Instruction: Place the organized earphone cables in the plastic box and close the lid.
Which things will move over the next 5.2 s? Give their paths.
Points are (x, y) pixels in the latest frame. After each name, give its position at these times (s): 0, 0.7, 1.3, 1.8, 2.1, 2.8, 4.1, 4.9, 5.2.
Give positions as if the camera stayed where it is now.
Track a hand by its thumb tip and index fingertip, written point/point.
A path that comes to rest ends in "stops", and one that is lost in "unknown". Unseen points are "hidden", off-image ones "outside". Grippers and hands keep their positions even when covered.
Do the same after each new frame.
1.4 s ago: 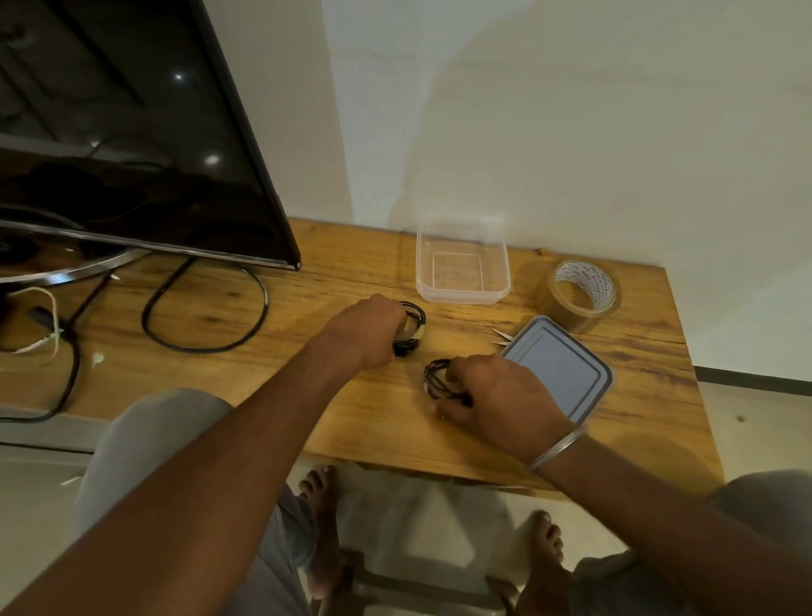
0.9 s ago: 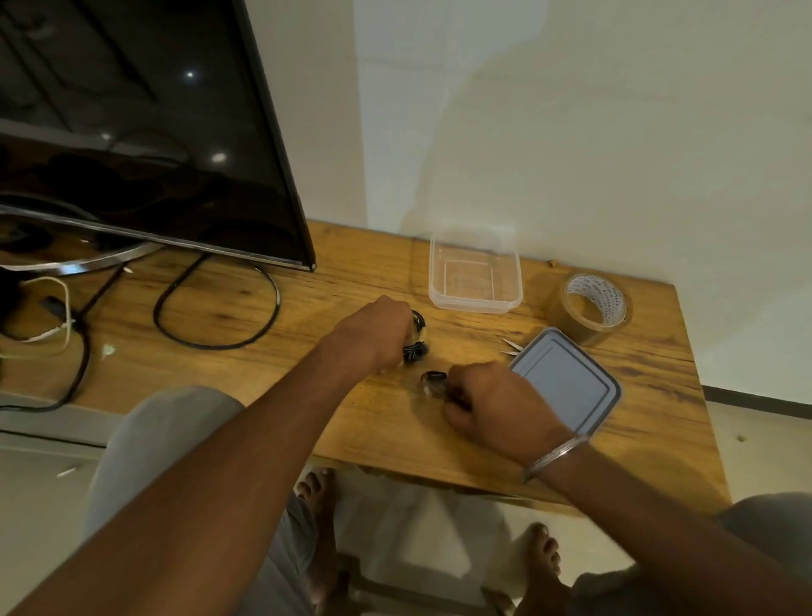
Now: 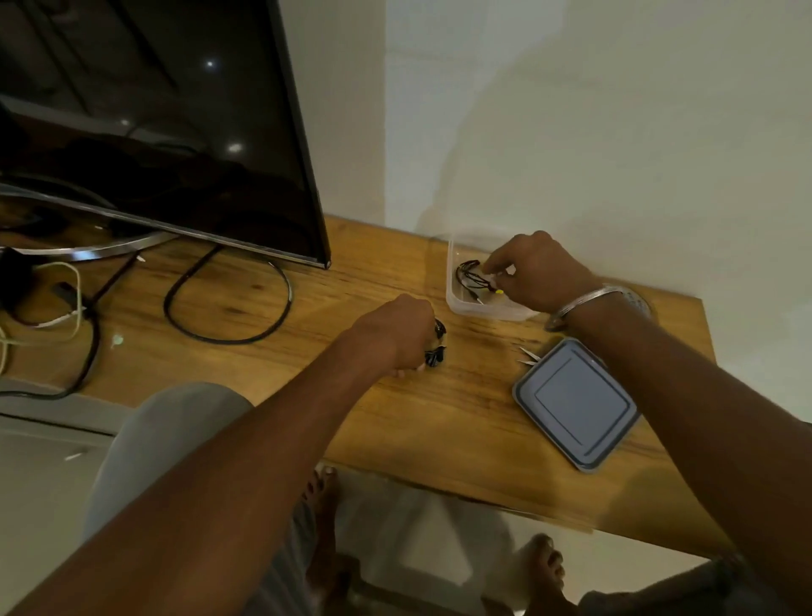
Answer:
coiled black earphone cable: (435, 344) (542, 275) (526, 323) (526, 323) hidden hidden hidden hidden hidden
clear plastic box: (482, 281) (482, 281) (476, 297) (470, 330) (466, 362) (466, 364) (457, 349) (463, 327) (462, 324)
gray-blue square lid: (576, 403) (576, 403) (601, 388) (637, 330) (527, 309) (479, 329) (470, 318) (477, 306) (476, 300)
roll of brown tape: (631, 305) (631, 305) (631, 305) (631, 305) (631, 305) (631, 305) (631, 305) (610, 312) (593, 323)
left hand: (414, 361)/(419, 361) (494, 290)/(503, 280) (463, 331)/(471, 332) (450, 366)/(466, 370) (466, 285)/(456, 313) (438, 319)/(433, 301) (435, 333)/(424, 319) (434, 310)/(422, 305) (432, 302)/(422, 303)
right hand: (499, 276)/(488, 268) (577, 304)/(563, 296) (533, 387)/(524, 364) (661, 282)/(665, 286) (596, 290)/(592, 311) (527, 303)/(519, 290) (498, 338)/(501, 304) (583, 317)/(635, 268) (571, 331)/(597, 289)

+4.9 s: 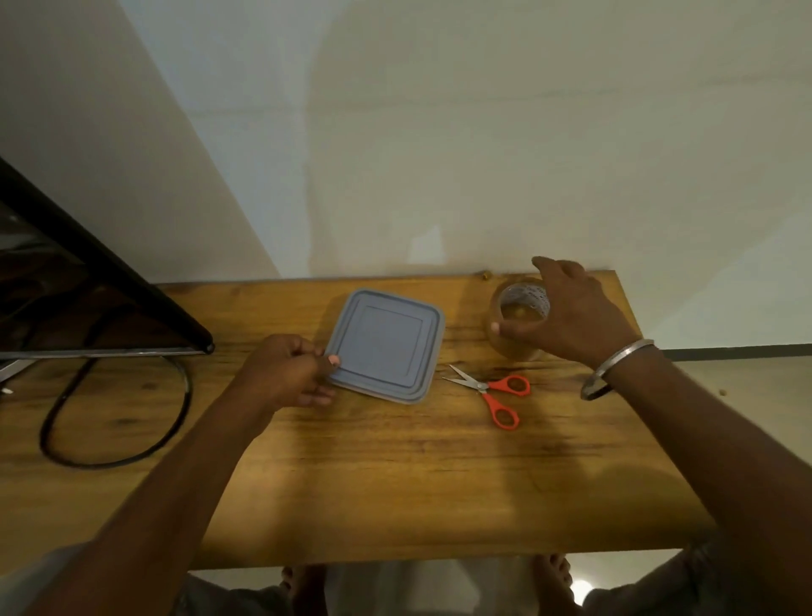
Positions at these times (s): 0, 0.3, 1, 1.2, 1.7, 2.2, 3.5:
clear plastic box: (384, 366) (382, 364) (539, 267) (591, 276) (574, 310) stops
gray-blue square lid: (386, 345) (383, 339) (543, 246) (597, 262) (578, 292) stops
roll of brown tape: (521, 315) (509, 330) (504, 364) (504, 364) (504, 364) (499, 362) (625, 383)
orange-handled scissors: (488, 390) (488, 390) (488, 390) (488, 390) (488, 390) (485, 410) (576, 396)
left hand: (342, 362)/(330, 359) (339, 355)/(329, 357) (502, 278)/(491, 286) (565, 290)/(541, 301) (538, 300)/(513, 315) (511, 421)/(489, 412) (571, 402)/(572, 399)
right hand: (494, 329)/(536, 262) (486, 348)/(505, 292) (592, 237)/(589, 242) (642, 258)/(638, 263) (625, 303)/(625, 310) (518, 402)/(503, 384) (666, 428)/(643, 415)

